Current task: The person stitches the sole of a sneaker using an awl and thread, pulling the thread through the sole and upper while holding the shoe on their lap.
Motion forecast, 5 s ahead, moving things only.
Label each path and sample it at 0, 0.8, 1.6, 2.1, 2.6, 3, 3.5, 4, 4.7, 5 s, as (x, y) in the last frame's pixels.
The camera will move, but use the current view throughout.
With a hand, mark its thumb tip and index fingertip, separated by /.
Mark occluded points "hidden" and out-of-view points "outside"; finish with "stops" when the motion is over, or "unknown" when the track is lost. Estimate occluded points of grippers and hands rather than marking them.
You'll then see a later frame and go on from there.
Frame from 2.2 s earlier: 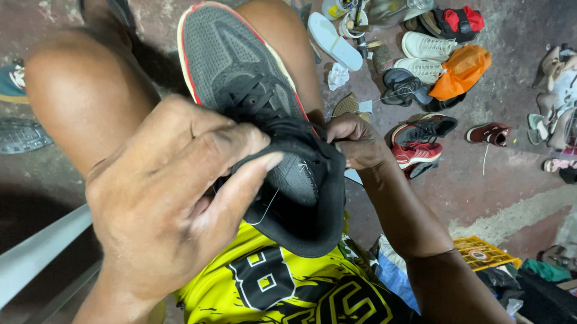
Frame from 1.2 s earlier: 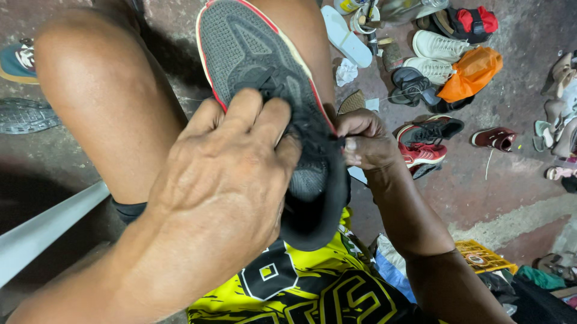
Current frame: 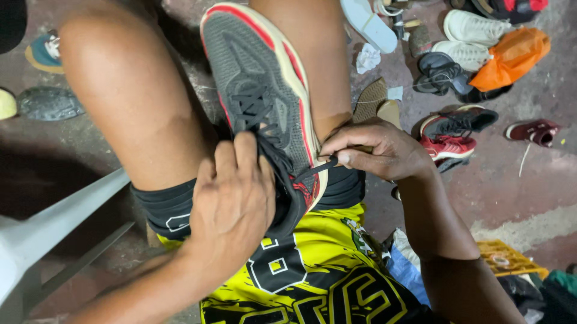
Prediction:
gray sneaker with red and cream sole: (266, 117) (283, 127) (333, 139) (302, 126) (295, 102) (295, 95) (292, 97) (294, 88) (295, 98) (292, 99)
awl with brass-colored handle: hidden hidden (415, 214) (380, 231) (364, 191) (365, 182) (361, 181) (365, 175) (369, 181) (372, 178)
white stitching thread: hidden hidden hidden (354, 186) (244, 82) (248, 70) (243, 75) (244, 70) (249, 82) (247, 85)
left hand: (262, 168)/(248, 174) (277, 182)/(279, 151) (299, 200)/(302, 176) (230, 167)/(198, 167) (234, 192)/(259, 154) (225, 145)/(264, 110) (235, 142)/(272, 118) (255, 138)/(284, 110) stops
right hand: (341, 160)/(328, 154) (358, 155)/(348, 154) (496, 91)/(399, 42) (418, 61)/(303, 17) (346, 75)/(312, 24) (341, 63)/(300, 10) (338, 61)/(304, 25) (335, 42)/(299, 13) (334, 42)/(302, 2) (331, 34)/(293, 13)

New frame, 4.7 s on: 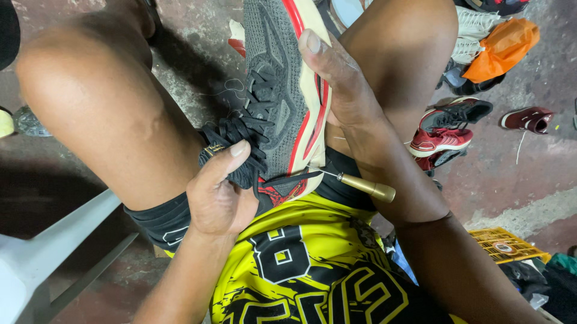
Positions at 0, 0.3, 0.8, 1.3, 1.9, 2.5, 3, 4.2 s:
gray sneaker with red and cream sole: (279, 103) (276, 105) (289, 107) (290, 97) (295, 99) (293, 98) (293, 113) (241, 97)
awl with brass-colored handle: (361, 184) (364, 181) (372, 180) (374, 180) (382, 178) (379, 177) (383, 172) (331, 149)
white stitching thread: (230, 90) (229, 94) (228, 105) (238, 92) (246, 83) (239, 94) (236, 106) (297, 147)
left hand: (240, 147)/(267, 116) (240, 149)/(266, 114) (268, 171)/(294, 167) (251, 166)/(268, 158) (267, 170)/(294, 140) (300, 202)/(303, 168) (305, 206)/(300, 166) (284, 188)/(270, 182)
right hand: (312, 44)/(281, 3) (311, 35)/(272, 15) (334, 21)/(292, 6) (326, 34)/(283, 15) (327, 32)/(292, 2) (330, 21)/(289, 3) (326, 26)/(284, 19) (322, 154)/(315, 141)

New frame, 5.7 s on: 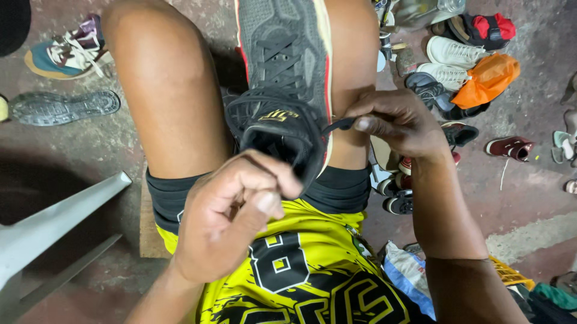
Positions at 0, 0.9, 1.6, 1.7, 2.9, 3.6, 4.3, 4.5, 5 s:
gray sneaker with red and cream sole: (284, 90) (264, 89) (269, 88) (267, 88) (263, 94) stops
awl with brass-colored handle: (356, 121) (337, 132) (326, 134) (326, 134) (323, 132) (321, 131) (319, 130) (322, 131) (312, 123)
white stitching thread: hidden (309, 136) (308, 131) (308, 130) (306, 127) (369, 87) (304, 123) stops
left hand: (276, 188)/(276, 191) (248, 152)/(256, 161) (273, 148)/(280, 130) (274, 146)/(278, 128) (243, 150)/(259, 129) (250, 147)/(256, 129) (256, 145)/(267, 124) (256, 144)/(267, 125) (249, 147)/(262, 126)
right hand: (357, 125)/(350, 119) (331, 140)/(330, 130) (323, 143)/(323, 130) (322, 142)/(324, 129) (324, 135)/(324, 131) (305, 138)/(319, 126) (331, 130)/(322, 121) (331, 131)/(324, 129) (334, 133)/(322, 117)

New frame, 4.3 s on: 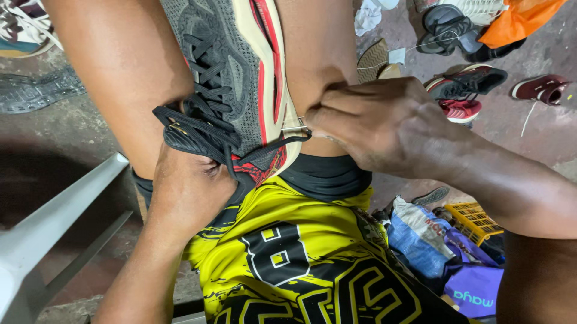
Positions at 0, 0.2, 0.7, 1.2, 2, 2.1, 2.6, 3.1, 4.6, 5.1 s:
gray sneaker with red and cream sole: (234, 81) (235, 81) (235, 81) (232, 81) (227, 88) (228, 87) (230, 88) (234, 90) (226, 91) (232, 92)
awl with brass-colored handle: (311, 129) (315, 128) (301, 125) (301, 127) (278, 126) (279, 126) (287, 124) hidden (279, 132) (290, 129)
white stitching thread: (293, 121) (295, 119) (292, 117) (287, 119) (372, 63) (373, 65) (288, 102) (364, 68) (272, 121) (285, 112)
left hand: (237, 153)/(246, 126) (236, 151)/(247, 127) (229, 154)/(241, 127) (234, 156)/(242, 134) (247, 154)/(252, 128) (246, 153)/(246, 123) (219, 161)/(224, 140) (225, 161)/(228, 136) (229, 160)/(236, 138) (229, 157)/(230, 136)
right hand: (326, 128)/(314, 118) (326, 129)/(318, 125) (330, 135)/(313, 118) (323, 139)/(301, 119) (292, 140)/(289, 124) (294, 139)/(291, 124) (306, 139)/(302, 122) (292, 135)/(301, 124) (295, 140)/(284, 127) (297, 138)/(298, 128)

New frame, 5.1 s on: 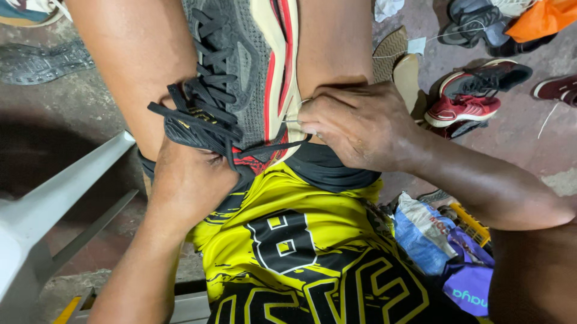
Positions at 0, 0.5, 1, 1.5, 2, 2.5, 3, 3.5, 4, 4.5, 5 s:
gray sneaker with red and cream sole: (243, 81) (247, 80) (254, 84) (240, 80) (253, 59) (254, 57) (243, 59) (248, 67) (242, 59) (253, 59) (243, 61)
awl with brass-colored handle: (302, 121) (306, 120) (311, 118) (315, 116) (353, 137) (351, 126) (321, 121) (358, 135) (358, 141) (341, 146) (376, 112)
white stitching thread: (298, 103) (365, 96) (303, 121) (301, 104) (308, 111) (313, 106) (308, 104) (316, 120) (319, 123) (315, 116) (323, 121)
left hand: (239, 149)/(241, 126) (231, 153)/(236, 143) (237, 158)/(237, 152) (231, 167)/(200, 151) (288, 122)/(280, 98) (287, 121)/(280, 96) (282, 117)/(277, 90) (275, 137)/(268, 103) (292, 122)/(293, 101) (291, 122)/(295, 110) (293, 133)/(316, 74)
right hand: (309, 131)/(310, 121) (311, 139)/(309, 127) (302, 133)/(327, 121) (333, 129)/(319, 108) (331, 122)/(325, 147) (336, 135)/(332, 131) (349, 134)/(335, 108) (377, 146)/(364, 156) (371, 148)/(358, 154) (347, 149)/(337, 141) (347, 130)/(353, 123)

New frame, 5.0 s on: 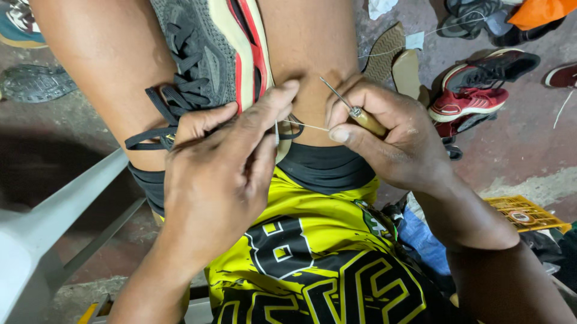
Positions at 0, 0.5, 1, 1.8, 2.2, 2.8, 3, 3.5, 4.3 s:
gray sneaker with red and cream sole: (221, 72) (222, 75) (226, 73) (231, 71) (237, 85) (237, 88) (237, 89) (236, 85) (231, 84)
awl with brass-colored handle: (359, 114) (338, 111) (343, 123) (351, 146) (327, 151) (306, 139) (308, 139) (310, 136) (332, 118)
white stitching thread: (305, 125) (288, 137) (324, 125) (305, 131) (296, 130) (162, 181) (288, 131) (289, 131) (160, 159)
left hand: (275, 137)/(288, 81) (308, 178)/(264, 58) (307, 178)/(272, 64) (235, 191)/(231, 170) (231, 169)/(223, 157) (108, 183)/(109, 202) (193, 180)/(194, 170) (227, 161)/(209, 181) (226, 167)/(224, 166)
right hand: (332, 132)/(337, 126) (320, 102)/(328, 98) (502, 66)/(500, 63) (341, 156)/(329, 115) (288, 181)/(300, 114) (259, 171)/(280, 104) (271, 170)/(289, 90) (302, 159)/(309, 121) (321, 118)/(318, 137)

